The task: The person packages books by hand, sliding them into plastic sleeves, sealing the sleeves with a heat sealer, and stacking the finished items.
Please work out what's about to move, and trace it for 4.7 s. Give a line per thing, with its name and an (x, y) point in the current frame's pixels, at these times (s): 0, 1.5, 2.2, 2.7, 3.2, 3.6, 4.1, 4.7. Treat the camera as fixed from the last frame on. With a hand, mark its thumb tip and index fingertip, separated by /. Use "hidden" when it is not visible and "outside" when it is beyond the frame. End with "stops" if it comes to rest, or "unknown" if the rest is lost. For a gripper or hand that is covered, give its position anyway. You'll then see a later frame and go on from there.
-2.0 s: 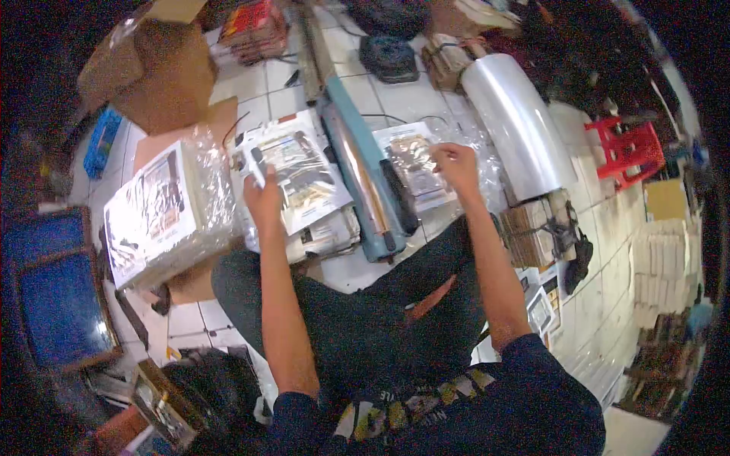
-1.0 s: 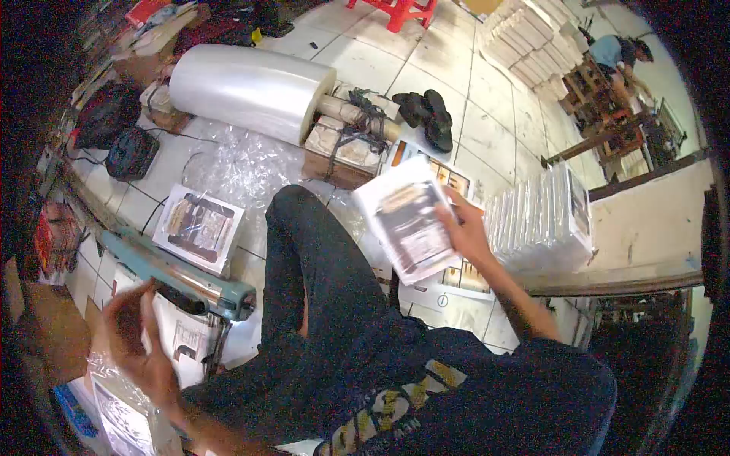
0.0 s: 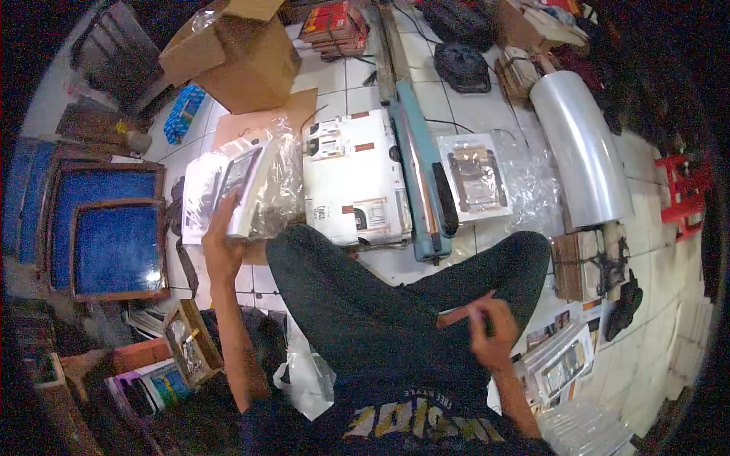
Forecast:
white book in plastic sleeve: (236, 188) (281, 294) (373, 187) (367, 173) (362, 170) (370, 168) (377, 158) (594, 362)
white book in plastic sleeve: (260, 180) (394, 288) (475, 173) (466, 165) stops
left hand: (237, 234)/(234, 191) (249, 278)/(252, 272) (360, 170)/(359, 180) (363, 160)/(362, 177) (361, 157)/(359, 172) (362, 160)/(359, 167) (321, 167)/(319, 149) (356, 170)/(349, 167)
right hand: (473, 311)/(476, 305) (404, 288)/(399, 272) (484, 165)/(487, 166) (482, 142)/(502, 135) (428, 190)/(452, 169) (428, 189)/(448, 172) (471, 165)/(469, 143) (608, 372)/(600, 363)

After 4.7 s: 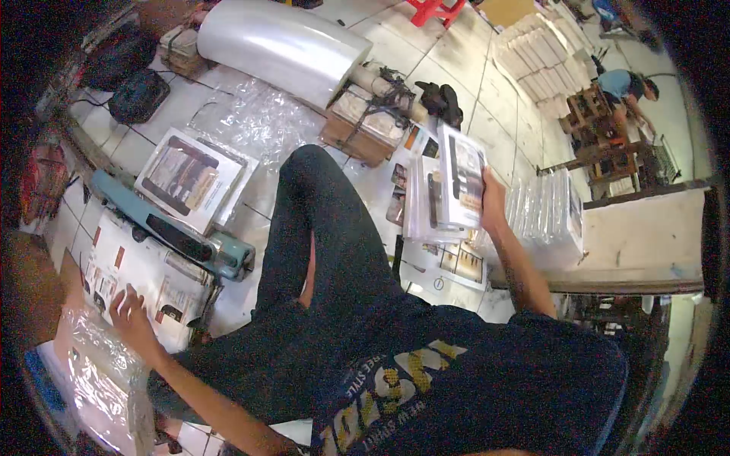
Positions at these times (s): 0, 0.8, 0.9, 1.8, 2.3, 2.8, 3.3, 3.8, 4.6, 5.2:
white book in plastic sleeve: (461, 177) (444, 184) stops
white book in plastic sleeve: (188, 177) (184, 178) (184, 179) (286, 222) (296, 234) (308, 245) (307, 250) (237, 288) (136, 273) (132, 273)
teal heat sealer: (171, 226) (171, 226) (171, 226) (171, 226) (171, 226) (171, 226) (171, 226) (171, 226) (171, 226) (154, 225)
left hand: (128, 287)/(125, 288) (198, 303)/(197, 299) (236, 299)/(229, 295) (277, 245)/(272, 235) (299, 262)/(280, 250) (305, 270)/(288, 258) (302, 274)/(293, 265) (235, 297)/(228, 289) (137, 274)/(135, 269) (137, 272)/(137, 269)
right hand: (485, 165)/(470, 167) (224, 153)/(233, 150) (221, 154)/(232, 153) (422, 120)/(418, 107) (331, 165)/(328, 170) (356, 177)/(320, 136) (359, 157)/(345, 167) (271, 229)/(270, 229) (143, 189)/(148, 182) (168, 240)/(171, 206)

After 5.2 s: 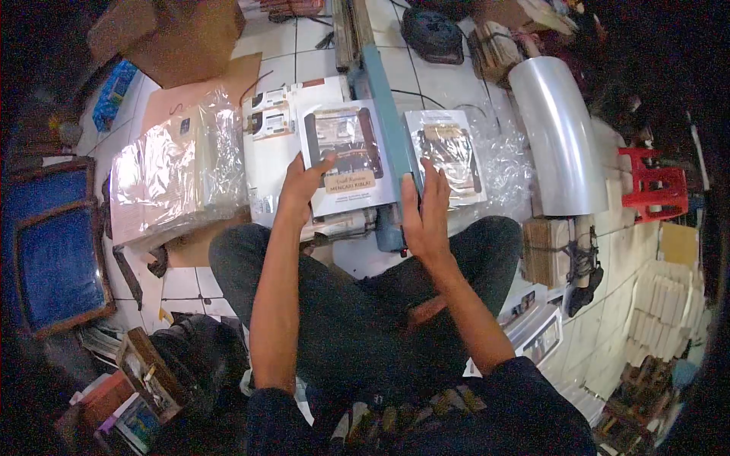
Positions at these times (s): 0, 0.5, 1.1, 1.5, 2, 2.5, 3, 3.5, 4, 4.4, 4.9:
white book in plastic sleeve: (346, 157) (309, 149) (271, 135) (273, 118) (554, 298) (527, 348) (540, 345) (550, 347) stops
sleeved book with tan back: (137, 192) (137, 192) (137, 192) (137, 192) (137, 192) (137, 192) (137, 192) (181, 253) (250, 330) (254, 323) (303, 309)
sleeved book with tan back: (182, 165) (182, 165) (182, 165) (182, 165) (182, 165) (182, 165) (182, 165) (202, 217) (333, 304) (346, 299) (436, 293)
left hand: (335, 155)/(330, 151) (292, 148)/(289, 147) (252, 143)/(246, 139) (265, 159)/(252, 140) (501, 348)/(508, 312) (478, 245)/(493, 192) (186, 207)/(165, 172) (200, 287)/(170, 263) (270, 343)/(231, 323) (227, 333)/(227, 317) (274, 303)/(276, 292)
right hand: (407, 180)/(427, 160) (418, 174)/(423, 159) (414, 143)/(415, 147) (522, 152)/(540, 142) (535, 385)/(566, 371) (556, 343)/(554, 337) (561, 348)/(564, 356) (356, 345)/(354, 325) (348, 302)/(345, 277) (362, 292)/(354, 269) (449, 289)/(445, 279)

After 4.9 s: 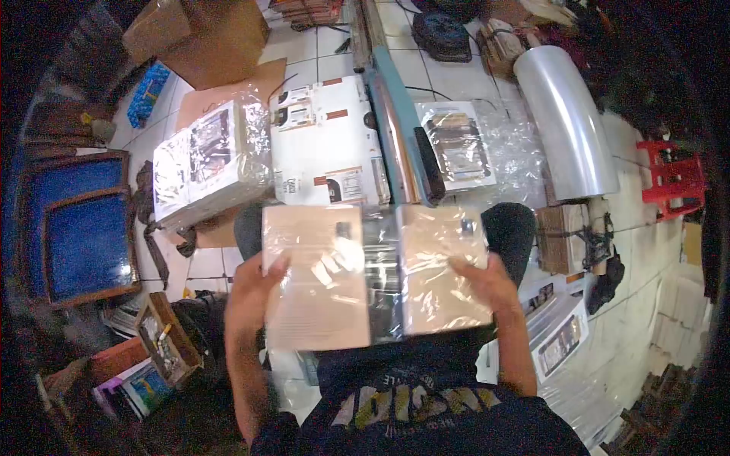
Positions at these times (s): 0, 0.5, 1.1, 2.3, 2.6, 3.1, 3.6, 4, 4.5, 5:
sleeved book with tan back: (316, 277) (362, 143) (364, 145) (352, 152) (510, 227) (566, 343) (572, 337) stops
sleeved book with tan back: (445, 268) (461, 129) (463, 132) (463, 132) (463, 132) (463, 132) (463, 132) (472, 142) (522, 243) (515, 291)
teal heat sealer: (401, 135) (401, 135) (386, 128) (401, 139) stops
left hand: (285, 256)/(290, 252) (331, 124)/(338, 136) (333, 122)/(338, 146) (321, 126)/(341, 117) (308, 119)/(346, 109) (296, 121)/(318, 118) (313, 136)/(327, 136) (434, 247)/(442, 250) (469, 223)/(490, 231) (473, 256)/(482, 248)
right hand: (457, 261)/(454, 255) (472, 123)/(473, 120) (404, 120)/(431, 99) (387, 165)/(371, 126) (575, 240)/(594, 222) (573, 357)/(568, 354) (540, 219)/(548, 217) (506, 159)/(505, 165) (550, 269)/(546, 266) (573, 250)/(558, 240)

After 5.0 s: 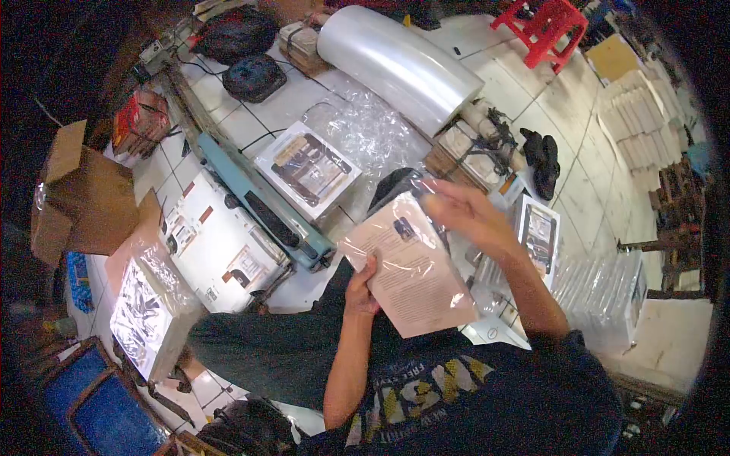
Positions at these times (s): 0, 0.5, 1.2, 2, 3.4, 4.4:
sleeved book with tan back: (408, 268) (407, 253) (297, 273) (216, 235) (196, 251) (150, 229)
left hand: (371, 255)/(381, 238) (378, 260)/(376, 248) (278, 262)/(282, 258) (208, 225)/(215, 224) (193, 235)/(196, 242) (138, 258)/(121, 253)
right hand: (434, 192)/(423, 190) (460, 153)/(452, 153) (371, 259)/(372, 256) (288, 213)/(295, 211) (247, 195)/(252, 172) (375, 166)/(378, 124)

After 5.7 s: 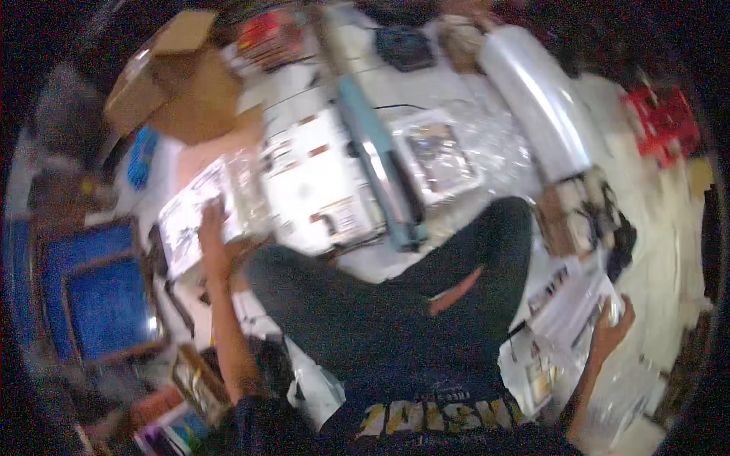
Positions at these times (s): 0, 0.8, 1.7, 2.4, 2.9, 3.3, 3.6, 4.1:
white book in plastic sleeve: (182, 234) (245, 311) (266, 330) (341, 179) (334, 178) (330, 178) (332, 176) (322, 171)
white book in plastic sleeve: (213, 196) (322, 294) (378, 296) (436, 150) (423, 143) (410, 141) stops
left hand: (249, 238)/(220, 199) (364, 359)/(357, 315) (227, 326)/(239, 313) (317, 170)/(323, 174) (320, 165)/(326, 177) (316, 160)/(323, 182) (318, 160)/(324, 174) (296, 165)/(298, 164)
right hand: (611, 300)/(626, 292) (405, 264)/(359, 265) (393, 287)/(384, 272) (445, 143)/(447, 139) (432, 126)/(442, 119) (381, 177)/(409, 146) (386, 186)/(409, 157) (388, 180)/(405, 155)

